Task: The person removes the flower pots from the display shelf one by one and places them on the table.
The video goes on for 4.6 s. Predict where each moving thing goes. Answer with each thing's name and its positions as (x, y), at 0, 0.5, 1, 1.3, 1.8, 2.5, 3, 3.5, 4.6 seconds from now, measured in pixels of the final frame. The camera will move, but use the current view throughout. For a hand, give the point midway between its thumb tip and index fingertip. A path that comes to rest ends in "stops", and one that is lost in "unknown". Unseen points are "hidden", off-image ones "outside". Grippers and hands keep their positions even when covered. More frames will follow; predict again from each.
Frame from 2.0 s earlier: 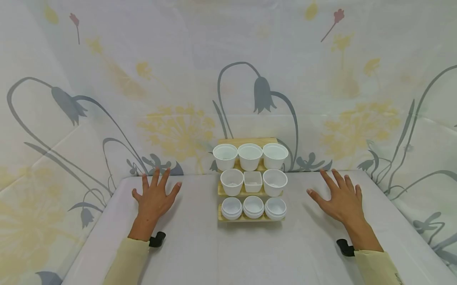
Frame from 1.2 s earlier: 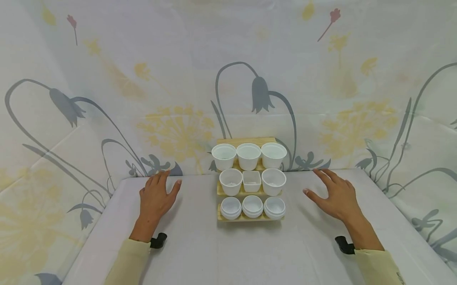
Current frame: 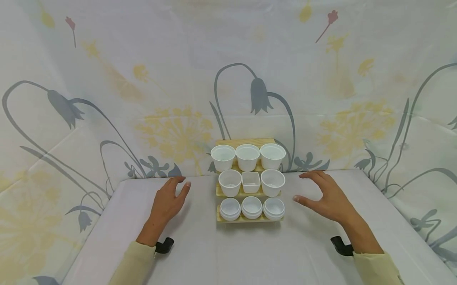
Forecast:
small round white flower pot: (273, 208) (273, 208) (273, 208) (273, 208) (273, 208) (274, 208) (276, 207) (277, 206) (263, 216)
left hand: (190, 180) (198, 182) (209, 187) (212, 191) (217, 197) (222, 206) stops
right hand: (298, 187) (293, 191) (290, 198) (285, 202) (281, 207) (277, 211) (279, 211) (280, 209) (263, 218)

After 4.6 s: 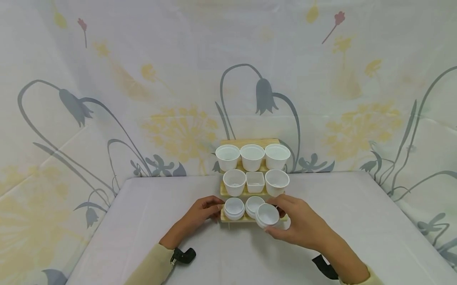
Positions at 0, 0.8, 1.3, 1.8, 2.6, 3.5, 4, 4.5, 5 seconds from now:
small round white flower pot: (267, 216) (253, 226) (244, 234) (241, 238) (239, 241) (235, 238) stops
right hand: (267, 218) (253, 228) (244, 235) (240, 236) (239, 240) (241, 236) (241, 236) (244, 234) (244, 230)

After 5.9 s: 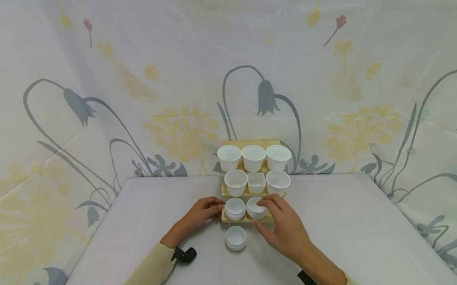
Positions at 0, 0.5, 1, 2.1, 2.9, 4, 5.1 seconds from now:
small round white flower pot: (256, 208) (257, 208) (257, 208) (256, 208) (257, 214) (257, 233) (257, 236)
right hand: (257, 213) (258, 210) (257, 210) (258, 212) (258, 214) (259, 234) (261, 238)

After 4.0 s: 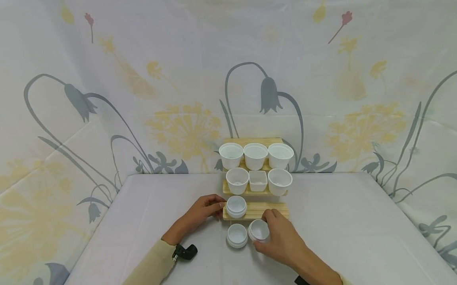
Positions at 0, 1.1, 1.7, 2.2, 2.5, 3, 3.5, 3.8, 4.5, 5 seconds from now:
right hand: (260, 232) (262, 236) (256, 220) (250, 210) (245, 206) (242, 205) (238, 207) (237, 207) (238, 207) (239, 210)

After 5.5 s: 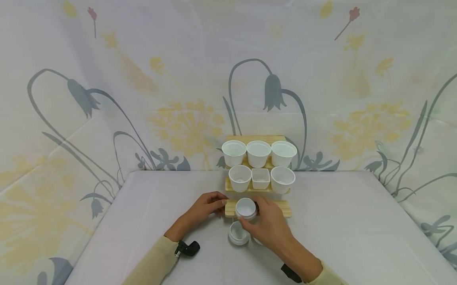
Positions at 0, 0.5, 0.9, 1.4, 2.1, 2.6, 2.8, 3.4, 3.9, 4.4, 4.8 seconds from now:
small round white flower pot: (246, 209) (249, 209) (257, 210) (268, 212) (281, 221) (288, 228) (288, 230) stops
right hand: (246, 211) (249, 211) (257, 211) (268, 213) (281, 221) (288, 229) (288, 231) (288, 233) (286, 228) (293, 213) (296, 203)

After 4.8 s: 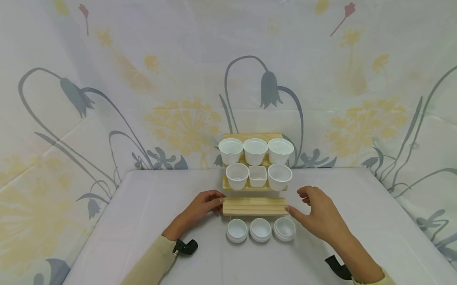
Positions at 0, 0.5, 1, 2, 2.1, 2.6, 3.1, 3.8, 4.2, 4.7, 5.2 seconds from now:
tapered white flower pot: (279, 177) (279, 177) (279, 177) (280, 175) (279, 175) (280, 175) (282, 175) (279, 181) (276, 184) (271, 188) (265, 194)
right hand: (293, 200) (296, 190) (293, 182) (281, 174) (280, 174) (280, 174) (281, 175) (279, 179) (275, 182) (270, 187) (264, 192)

